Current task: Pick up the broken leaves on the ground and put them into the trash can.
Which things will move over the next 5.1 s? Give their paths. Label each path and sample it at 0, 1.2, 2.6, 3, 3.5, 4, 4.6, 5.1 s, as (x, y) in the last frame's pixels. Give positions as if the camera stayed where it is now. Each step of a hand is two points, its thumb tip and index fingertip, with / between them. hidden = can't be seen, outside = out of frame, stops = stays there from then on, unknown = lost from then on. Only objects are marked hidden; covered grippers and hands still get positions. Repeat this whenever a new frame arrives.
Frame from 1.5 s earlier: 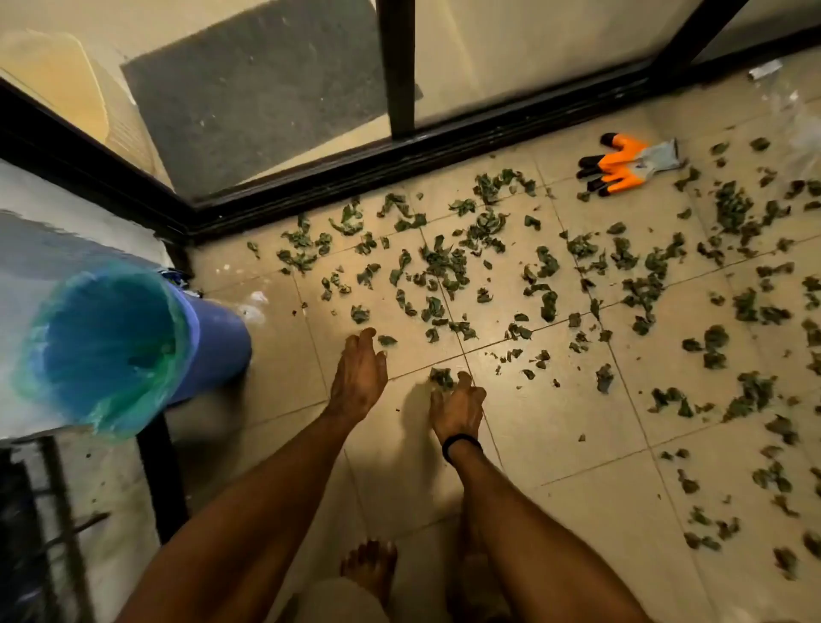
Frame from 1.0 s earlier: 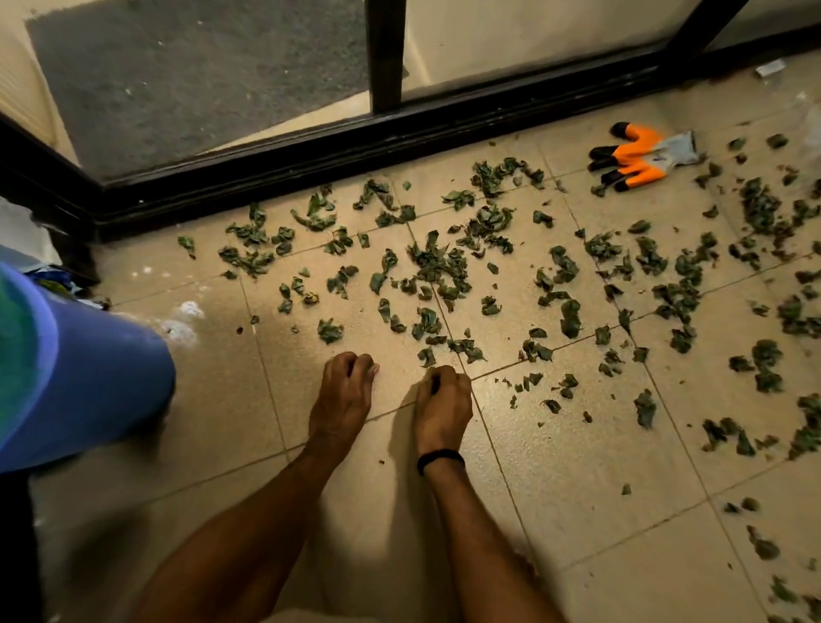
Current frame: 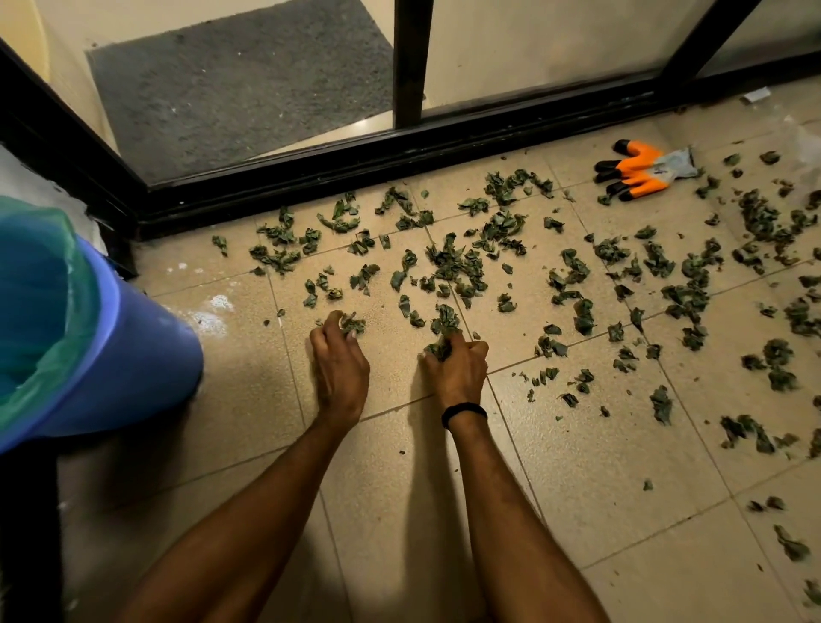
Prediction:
small bunch of green leaf scraps: (440, 347) (29, 175) hidden hidden hidden hidden hidden hidden
crumpled green leaf pieces: (350, 325) outside hidden hidden hidden hidden hidden hidden
torn green leaf pieces: (409, 311) (409, 311) (409, 311) (395, 279) (383, 290) (61, 178) hidden hidden
small bunch of green leaf scraps: hidden hidden (458, 322) (441, 322) (459, 300) (239, 179) hidden hidden
left hand: (350, 338)/(335, 314) outside (419, 326)/(416, 312) (395, 293)/(395, 285) (388, 295)/(388, 295) (135, 188)/(124, 183) outside (283, 312)/(270, 291)
right hand: (430, 351)/(443, 339) outside (462, 325)/(464, 315) (441, 322)/(442, 318) (462, 302)/(460, 297) (208, 187)/(210, 175) (77, 187)/(64, 177) (365, 277)/(372, 259)

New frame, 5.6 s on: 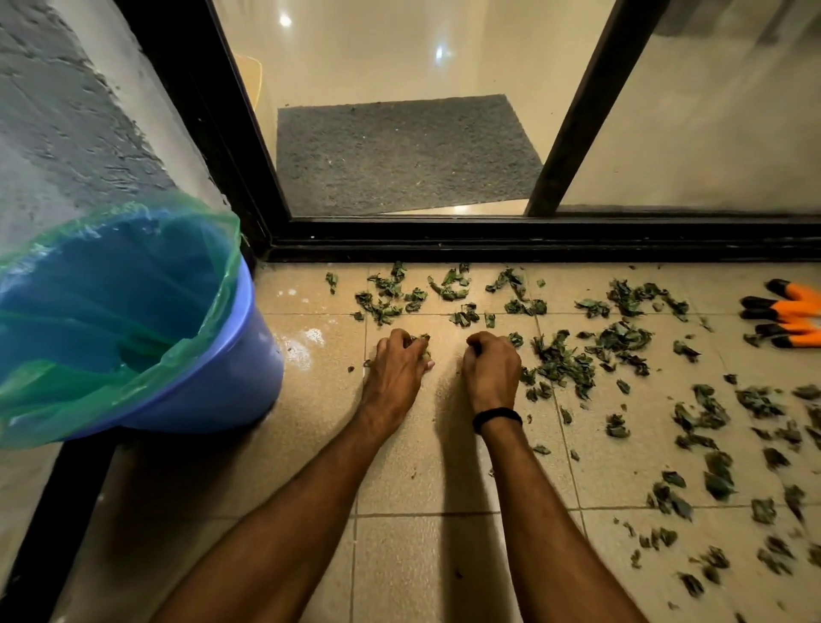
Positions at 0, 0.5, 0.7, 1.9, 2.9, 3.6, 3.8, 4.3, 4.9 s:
small green leaf fragments: (421, 344) (375, 304) (373, 312) hidden hidden hidden hidden hidden hidden
curled green leaf pieces: (475, 346) (462, 340) (463, 326) hidden hidden hidden hidden hidden hidden
tiny leaf scraps: hidden hidden hidden hidden (363, 368) (363, 368) (373, 372) (406, 402) (130, 233)
small green leaf fragments: hidden hidden hidden hidden (376, 373) (391, 366) (391, 375) (516, 462) (341, 288)
left hand: (427, 361)/(424, 341) (387, 321)/(382, 311) (388, 324)/(388, 320) (75, 310)/(35, 294) (254, 492)/(164, 557) (367, 380)/(367, 345) (370, 372)/(371, 357) (409, 399)/(412, 398) (185, 213)/(192, 202)
right hand: (480, 344)/(476, 327) (460, 340)/(459, 337) (450, 322)/(447, 319) (193, 250)/(257, 268) (368, 307)/(366, 311) (392, 379)/(393, 352) (398, 376)/(393, 378) (505, 461)/(510, 458) (342, 293)/(346, 283)

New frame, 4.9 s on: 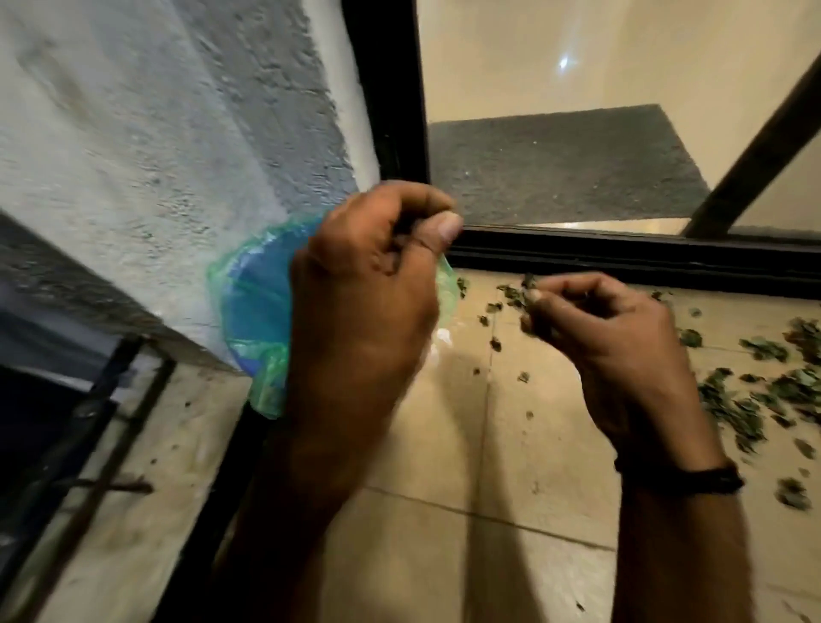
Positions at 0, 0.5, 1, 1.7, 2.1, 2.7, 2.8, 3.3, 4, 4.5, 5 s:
bunch of curled green leaves: (588, 306) (588, 306) (588, 306) (573, 315) (569, 276) (342, 303) hidden hidden hidden hidden hidden
bunch of crumpled green leaves: (537, 309) (537, 309) (537, 309) (544, 308) (557, 305) (305, 296) hidden hidden hidden hidden hidden
torn green leaf pieces: hidden hidden hidden (525, 284) (525, 284) hidden hidden hidden (519, 288) (487, 288) (471, 303)
small bunch of green leaf scraps: hidden hidden (592, 292) (592, 292) (592, 292) (592, 292) (592, 292) (592, 292) (584, 293) (523, 280) (512, 296)
left hand: (443, 217)/(448, 208) (325, 269)/(312, 253) (547, 308)/(542, 298) (544, 323)/(546, 295) (542, 312)/(547, 315) (299, 295)/(303, 270) (291, 285)/(292, 260) (541, 187)/(542, 170) (529, 302)/(536, 264) (485, 288)/(489, 279) (473, 302)/(473, 292)
right hand: (533, 297)/(538, 289) (386, 248)/(383, 242) (581, 365)/(580, 363) (586, 320)/(579, 320) (572, 277)/(575, 269) (342, 286)/(328, 276) (344, 277)/(332, 270) (565, 226)/(563, 227) (587, 291)/(587, 293) (524, 285)/(523, 284) (520, 298)/(513, 305)

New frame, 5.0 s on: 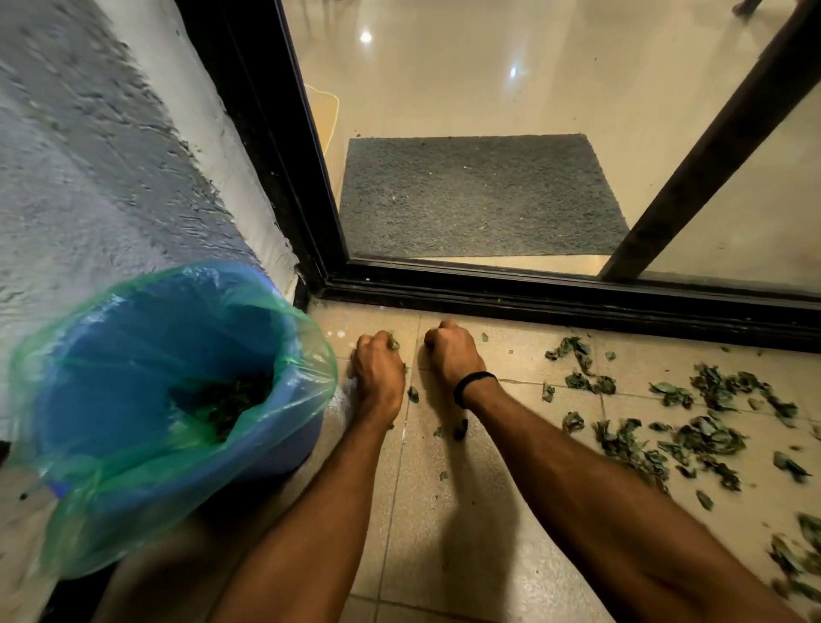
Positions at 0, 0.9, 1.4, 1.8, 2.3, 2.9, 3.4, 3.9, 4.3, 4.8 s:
small dark leaf fragments: (460, 429) (460, 429) (460, 429) (432, 436) (456, 345) (490, 328) (442, 277) hidden hidden hidden
tiny leaf scraps: hidden hidden hidden (410, 398) (409, 403) (401, 383) (386, 294) hidden hidden hidden
left hand: (388, 348)/(390, 336) (165, 384)/(150, 328) (439, 328)/(443, 308) (379, 422)/(386, 376) (411, 399)/(408, 397) (404, 388)/(406, 391) (405, 284)/(399, 286) (161, 342)/(138, 358) (421, 340)/(412, 337) (385, 444)/(374, 417)
right hand: (439, 342)/(433, 349) (173, 325)/(171, 313) (431, 327)/(444, 329) (430, 442)/(430, 432) (455, 353)/(451, 351) (497, 337)/(490, 326) (408, 286)/(411, 283) (213, 311)/(196, 304) (436, 334)/(438, 336) (450, 481)/(446, 473)

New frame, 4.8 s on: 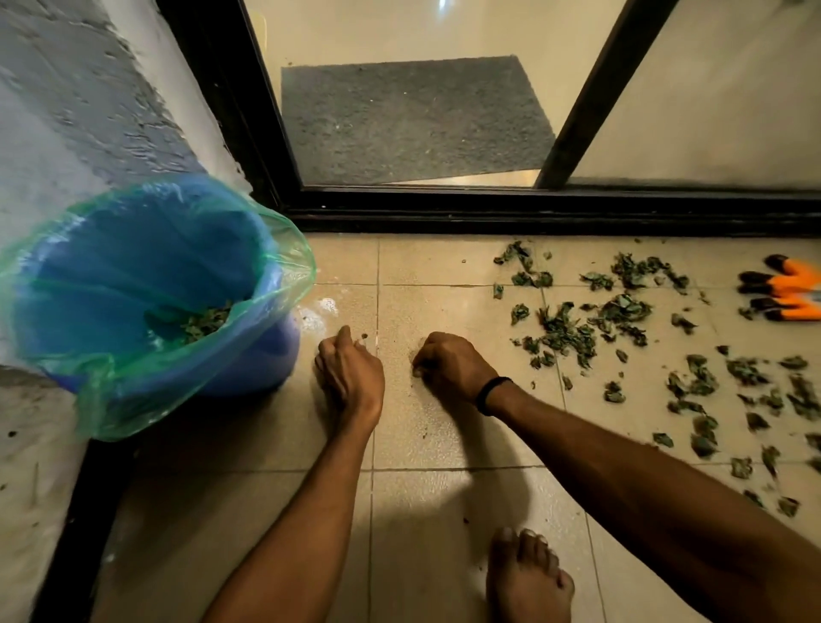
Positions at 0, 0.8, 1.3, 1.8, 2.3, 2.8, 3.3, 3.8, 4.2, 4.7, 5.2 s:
handful of broken green leaves: (514, 254) (514, 254) (514, 254) (523, 259) (510, 264) (485, 269) (477, 302) (522, 332) (537, 347) (516, 276) (330, 113)
handful of dark green leaves: (531, 279) (531, 279) (534, 267) (557, 259) (559, 264) (569, 274) (565, 304) (575, 307) (590, 329) (578, 310) (392, 139)
left hand: (362, 348)/(349, 328) (474, 291)/(479, 289) (499, 275)/(499, 277) (512, 267)/(518, 269) (496, 273)/(518, 244) (482, 270)/(488, 266) (469, 309)/(481, 302) (524, 338)/(529, 321) (529, 348)/(535, 345) (519, 270)/(518, 266) (349, 111)/(344, 85)
right hand: (423, 370)/(418, 366) (523, 315)/(519, 313) (528, 278)/(538, 275) (565, 266)/(559, 261) (560, 271)/(560, 269) (571, 279)/(570, 277) (567, 305)/(561, 280) (575, 296)/(575, 296) (595, 326)/(591, 329) (575, 309)/(576, 309) (402, 117)/(395, 114)

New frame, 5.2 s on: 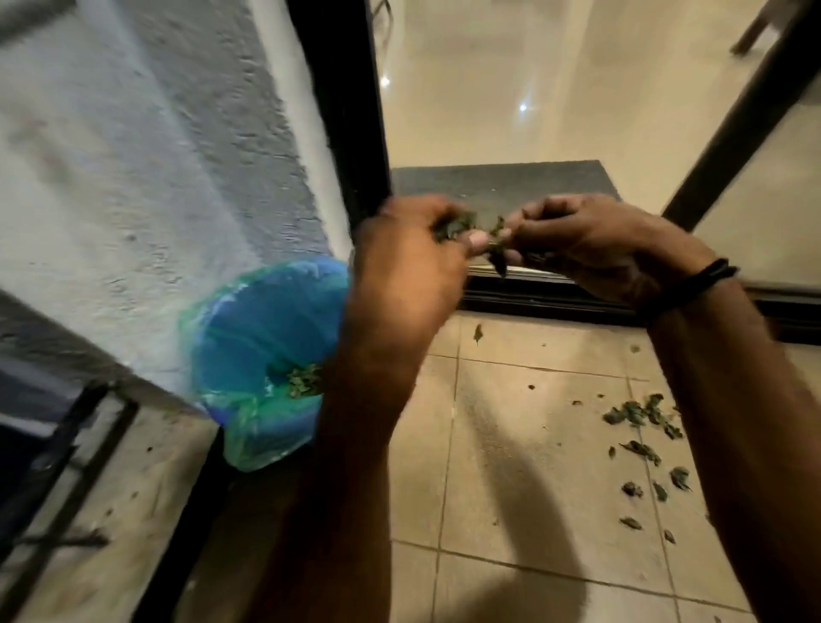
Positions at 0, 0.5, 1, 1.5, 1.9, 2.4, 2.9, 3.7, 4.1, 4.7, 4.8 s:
small leaf scrap: (477, 333) (440, 346) (418, 354) (406, 358) (385, 361) (400, 299) (313, 287) hidden hidden hidden hidden
left hand: (476, 229)/(473, 210) (269, 319)/(253, 292) (309, 251)/(307, 253) (378, 247)/(364, 252) (376, 238)/(362, 247) (347, 256)/(334, 265) (289, 259)/(278, 268) (556, 375)/(547, 355) (616, 417)/(614, 381) (588, 409)/(593, 404) (592, 406)/(596, 385)
right hand: (515, 232)/(508, 229) (277, 305)/(280, 302) (416, 273)/(421, 278) (406, 363)/(404, 349) (376, 362)/(375, 361) (397, 297)/(399, 302) (325, 280)/(310, 274) (652, 390)/(650, 384) (660, 429)/(654, 416) (638, 426)/(634, 413) (635, 429)/(635, 407)

